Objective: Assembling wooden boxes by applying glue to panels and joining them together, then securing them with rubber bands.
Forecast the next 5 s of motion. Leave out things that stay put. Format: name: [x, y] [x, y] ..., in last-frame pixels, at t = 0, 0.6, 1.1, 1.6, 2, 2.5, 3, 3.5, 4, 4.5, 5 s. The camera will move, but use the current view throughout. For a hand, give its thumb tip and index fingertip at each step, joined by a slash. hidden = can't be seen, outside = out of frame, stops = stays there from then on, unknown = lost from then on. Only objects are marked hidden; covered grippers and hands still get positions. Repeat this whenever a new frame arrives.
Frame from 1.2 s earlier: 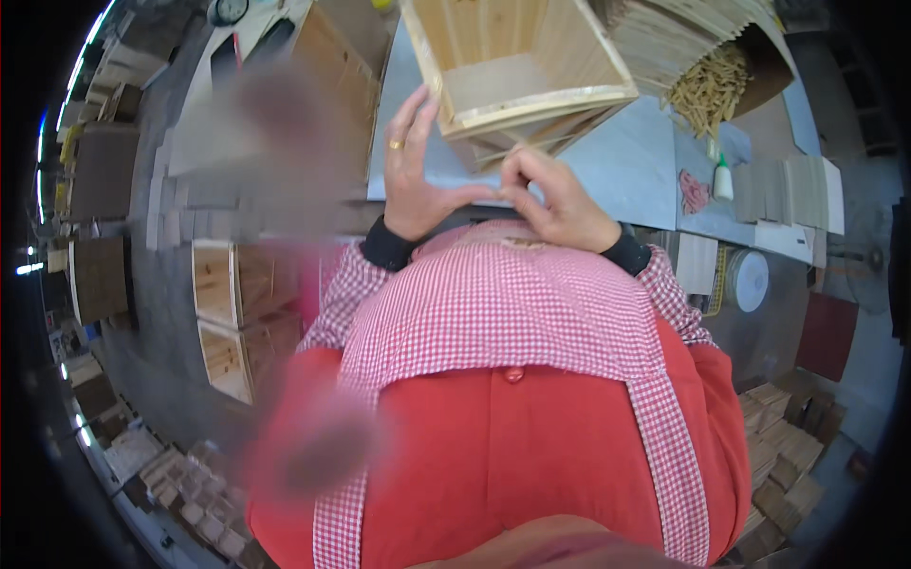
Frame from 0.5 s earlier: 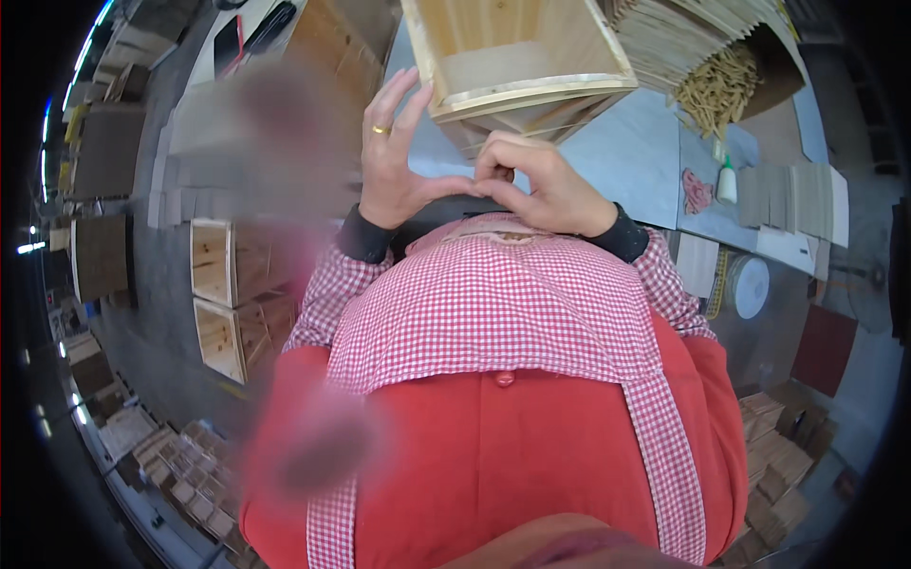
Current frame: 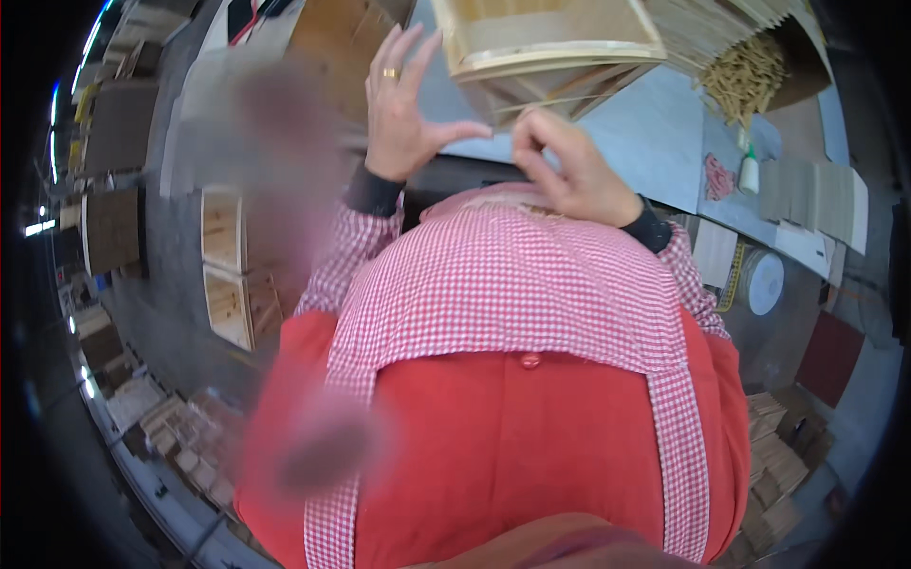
open wooden box: [544, 43] [544, 43] [544, 43] [544, 43] [544, 43] [544, 43] [527, 22] [542, 32] [526, 47] [423, 70] [318, 258]
left hand: [488, 129]/[439, 33] [296, 103]/[405, 41] [295, 130]/[390, 55] [334, 130]/[399, 65] [337, 118]/[400, 69] [388, 2]/[400, 2] outside outside/[443, 2] [426, 48]/[434, 44] [383, 147]/[366, 126] [343, 277]/[342, 273]
right hand: [519, 155]/[528, 151] [469, 99]/[470, 91] [396, 106]/[400, 98] [415, 109]/[426, 112] [442, 100]/[448, 109] [627, 99]/[614, 99] [642, 41]/[638, 55] [627, 9]/[611, 12] [597, 4]/outside outside [453, 29]/[457, 36]

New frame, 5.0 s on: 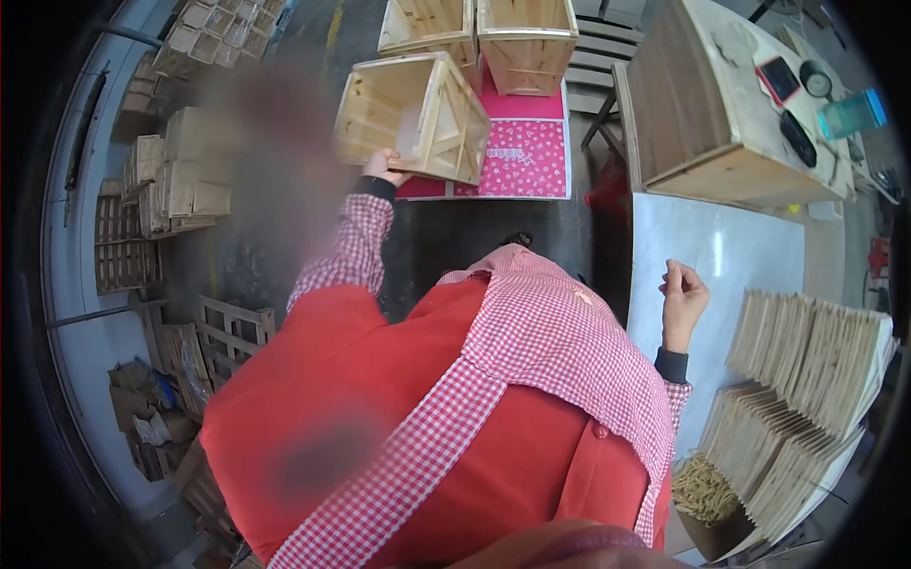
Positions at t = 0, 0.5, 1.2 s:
left hand: [396, 150]/[402, 146] [421, 152]/[424, 150] [410, 127]/[417, 131]
right hand: [670, 261]/[663, 263] [629, 284]/[621, 286] [546, 402]/[539, 403]

